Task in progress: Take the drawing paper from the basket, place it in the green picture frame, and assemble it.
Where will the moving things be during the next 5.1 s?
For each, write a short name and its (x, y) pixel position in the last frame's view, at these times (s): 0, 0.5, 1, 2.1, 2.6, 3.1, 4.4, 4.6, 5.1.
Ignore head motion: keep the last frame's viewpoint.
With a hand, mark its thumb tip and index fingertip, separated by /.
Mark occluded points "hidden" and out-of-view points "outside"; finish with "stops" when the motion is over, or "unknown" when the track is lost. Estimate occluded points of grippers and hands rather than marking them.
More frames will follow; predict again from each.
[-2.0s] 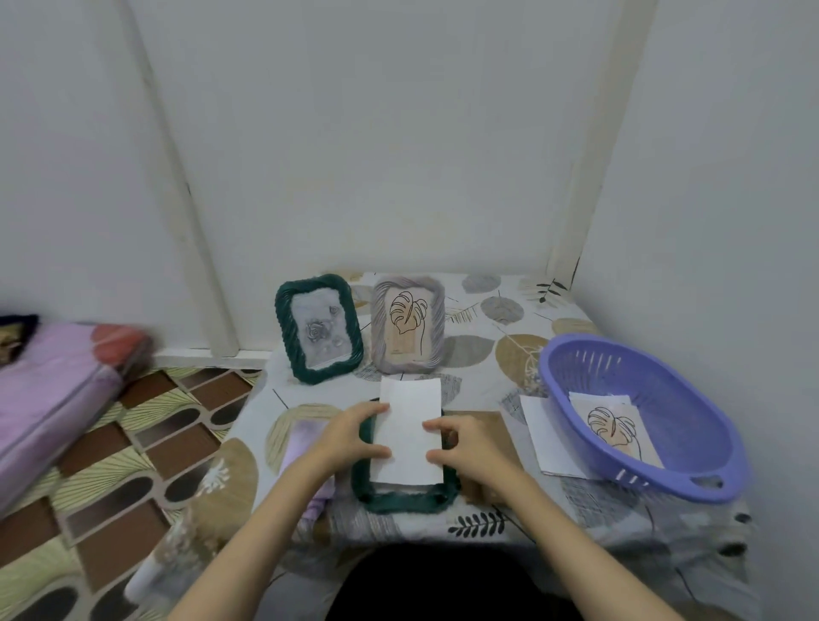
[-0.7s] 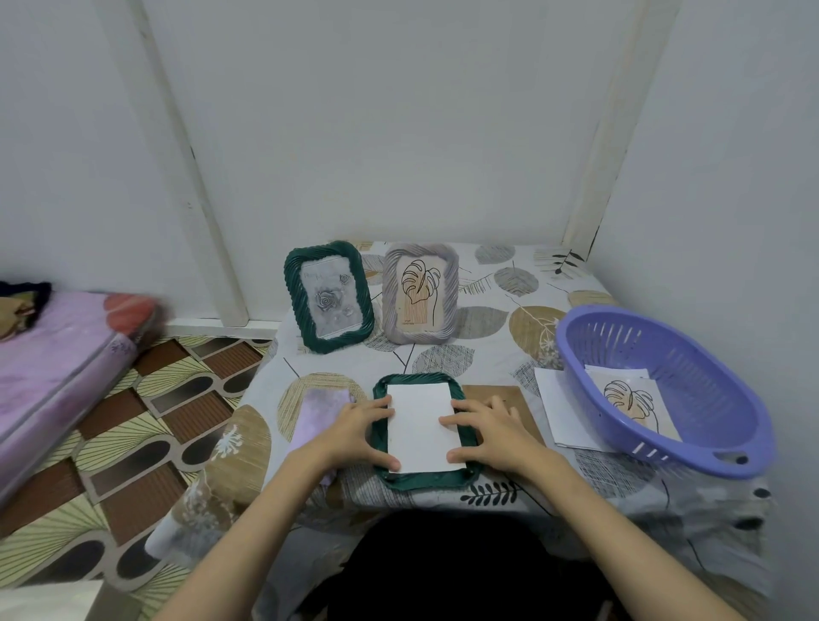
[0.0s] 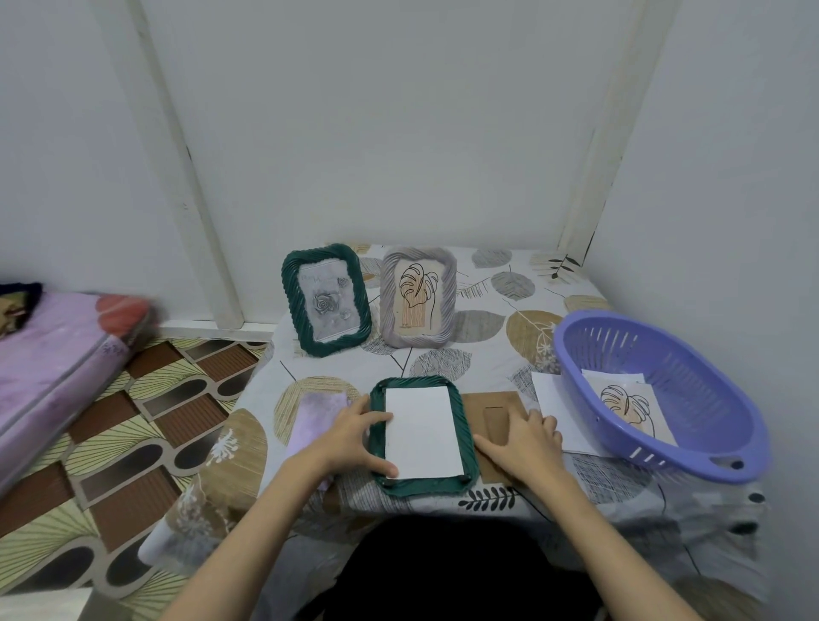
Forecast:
brown backing board: (499, 434) (498, 430) (425, 435) (425, 431) (427, 432) (428, 434) stops
left hand: (397, 473)/(392, 411) (396, 473)/(392, 411) (404, 482)/(393, 413) (392, 461)/(392, 407) (410, 464)/(401, 410) (418, 460)/(402, 409) (419, 463)/(410, 404) stops
right hand: (474, 431)/(512, 405) (468, 423)/(494, 400) (399, 431)/(424, 397) (396, 423)/(429, 396) (408, 424)/(429, 395) (404, 430)/(426, 398) (475, 456)/(467, 433) (469, 468)/(467, 436) (472, 467)/(465, 449)

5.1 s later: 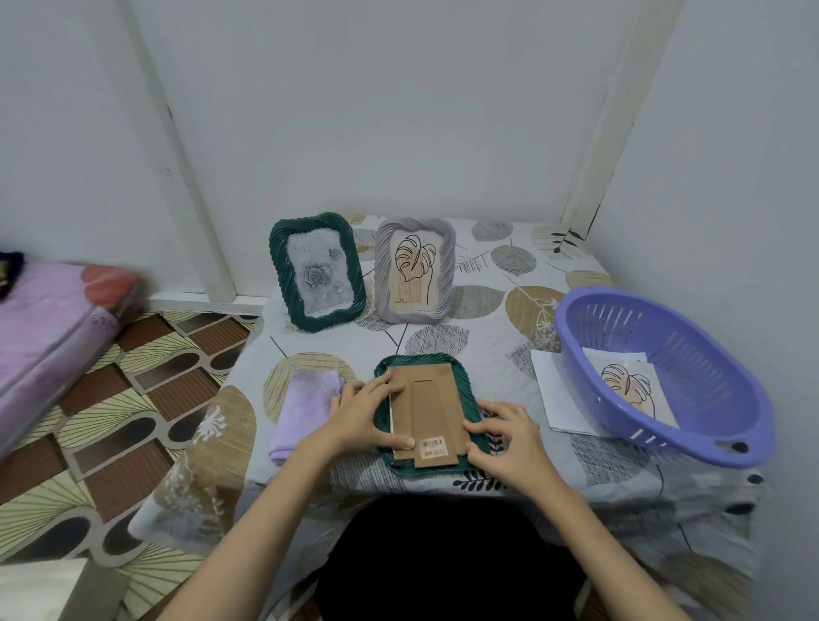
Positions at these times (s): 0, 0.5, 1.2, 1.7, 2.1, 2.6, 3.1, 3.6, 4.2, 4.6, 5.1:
left hand: (412, 442)/(404, 381) (413, 443)/(405, 382) (413, 443)/(403, 382) (407, 409)/(400, 383) (404, 388)/(393, 357) (404, 389)/(395, 365) (403, 397)/(389, 373) (409, 457)/(402, 405) (406, 455)/(398, 402) (406, 452)/(397, 405) (405, 430)/(388, 378)
right hand: (468, 447)/(461, 428) (444, 371)/(442, 353) (443, 374)/(444, 363) (420, 410)/(430, 376) (421, 410)/(432, 377) (420, 410)/(432, 377) (421, 409)/(435, 375) (424, 431)/(435, 396) stops

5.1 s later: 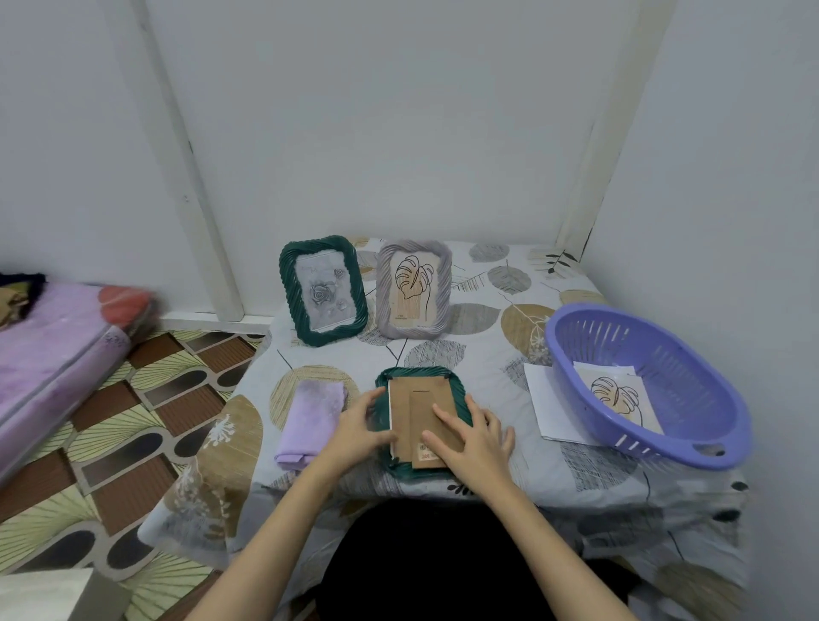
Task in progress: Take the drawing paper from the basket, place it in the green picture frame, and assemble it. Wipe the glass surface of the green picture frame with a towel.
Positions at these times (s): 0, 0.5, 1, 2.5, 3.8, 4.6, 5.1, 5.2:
green picture frame: (425, 423) (451, 397) (440, 415) (440, 424) stops
lilac towel: (311, 423) (311, 423) (311, 423) (456, 396) (441, 413) (440, 419) (435, 434) (437, 419)
left hand: (403, 436)/(387, 388) (383, 346)/(416, 348) (419, 428)/(400, 385) (403, 390)/(400, 368) (411, 463)/(400, 380) stops
right hand: (423, 432)/(430, 404) (425, 376)/(431, 333) (465, 406)/(473, 375) (466, 403)/(457, 368) (443, 418)/(438, 397) (434, 422)/(419, 407) (427, 436)/(411, 419) (430, 424)/(418, 408)

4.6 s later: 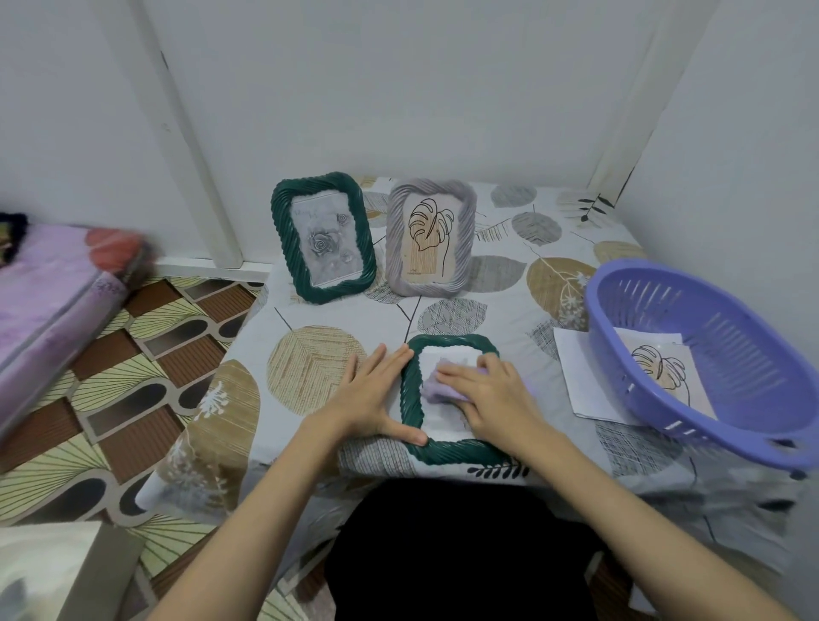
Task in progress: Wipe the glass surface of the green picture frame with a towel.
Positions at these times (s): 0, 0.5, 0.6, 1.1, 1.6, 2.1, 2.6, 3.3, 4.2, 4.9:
lilac towel: (456, 385) (449, 401) (453, 386) (467, 371) (461, 393) (461, 394) (469, 413) (480, 447) (458, 365) (501, 412)
right hand: (453, 395)/(436, 378) (445, 411)/(426, 391) (449, 398)/(434, 379) (435, 372)/(435, 366) (432, 405)/(425, 395) (433, 405)/(429, 400) (451, 424)/(446, 421) (472, 439)/(456, 435) (435, 364)/(430, 359) (519, 399)/(480, 382)

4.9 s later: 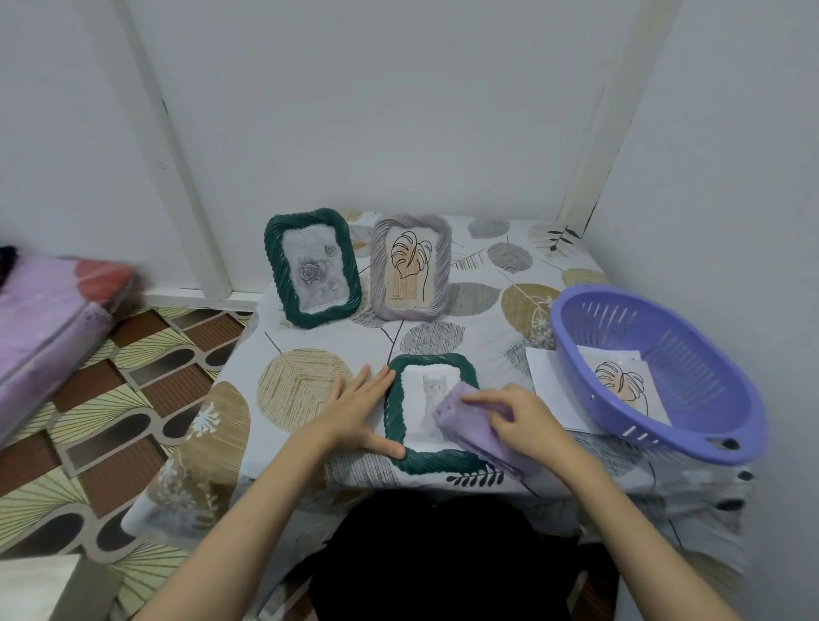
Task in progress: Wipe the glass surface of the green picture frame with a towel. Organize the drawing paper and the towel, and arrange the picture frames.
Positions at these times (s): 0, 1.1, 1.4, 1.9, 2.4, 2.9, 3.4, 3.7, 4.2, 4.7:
green picture frame: (436, 414) (435, 413) (437, 413) (450, 383) (486, 350) (531, 244) (530, 253) (527, 251) (568, 253) (568, 253)
cat drawing sheet: (433, 407) (433, 407) (440, 410) (453, 381) (483, 347) (519, 256) (517, 271) (512, 275) stops
lilac towel: (479, 426) (329, 411) (309, 396) stops
left hand: (409, 454)/(396, 367) (355, 375)/(349, 352) (406, 403)/(396, 371) (415, 394)/(408, 334) (432, 366)/(426, 299) (473, 278)/(477, 214) (477, 283)/(488, 236) (471, 286)/(487, 237) (489, 306)/(495, 274) (542, 385)/(530, 355)
right hand: (492, 411)/(457, 396) (466, 411)/(472, 381) (477, 420)/(477, 380) (485, 406)/(517, 358) (508, 347)/(544, 282) (547, 257)/(568, 195) (542, 279)/(553, 229) (535, 283)/(545, 233) (604, 289)/(629, 239) (713, 397)/(705, 363)

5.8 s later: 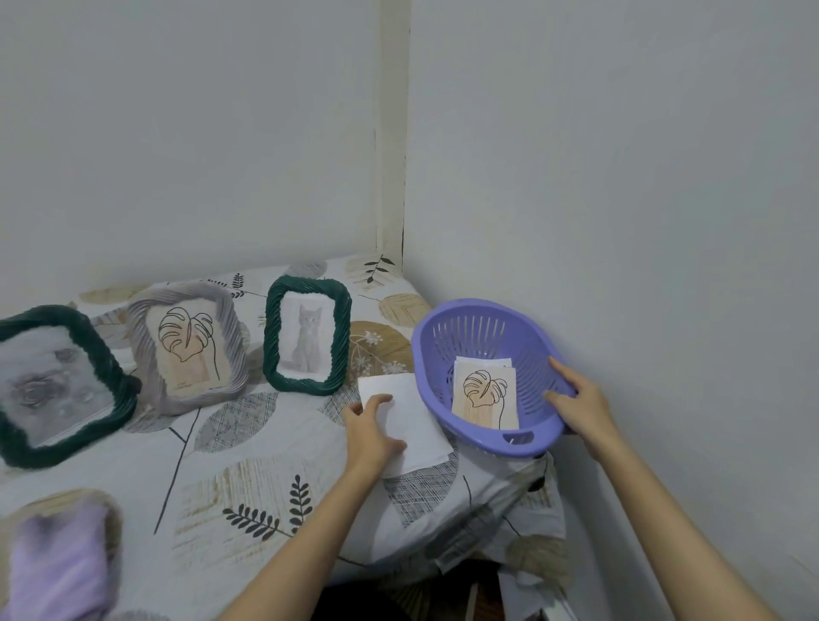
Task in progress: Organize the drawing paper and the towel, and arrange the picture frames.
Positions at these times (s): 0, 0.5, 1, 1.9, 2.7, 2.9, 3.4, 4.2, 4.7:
lilac towel: (58, 563) (58, 563) (58, 563) (58, 563) (58, 563) (58, 563) (101, 549) (165, 523) (150, 529)
purple plastic basket: (490, 376) (440, 384) (411, 398) (411, 398) (420, 397) (422, 395) (429, 395) stops
stack of drawing papers: (404, 423) (304, 348) (318, 356) (419, 377) (425, 412) stops
left hand: (403, 444)/(391, 399) (312, 376)/(295, 324) (326, 385)/(258, 313) (401, 386)/(391, 358) (357, 395)/(347, 371) (351, 389)/(333, 372) (37, 545)/(30, 528) (88, 541)/(67, 546) (66, 525)/(66, 504)
right hand: (547, 395)/(551, 360) (502, 395)/(497, 356) (420, 346)/(409, 318) (436, 366)/(432, 336) (497, 386)/(488, 376) (494, 385)/(491, 374) (199, 517)/(183, 509) (166, 512)/(194, 471) outside/(120, 544)

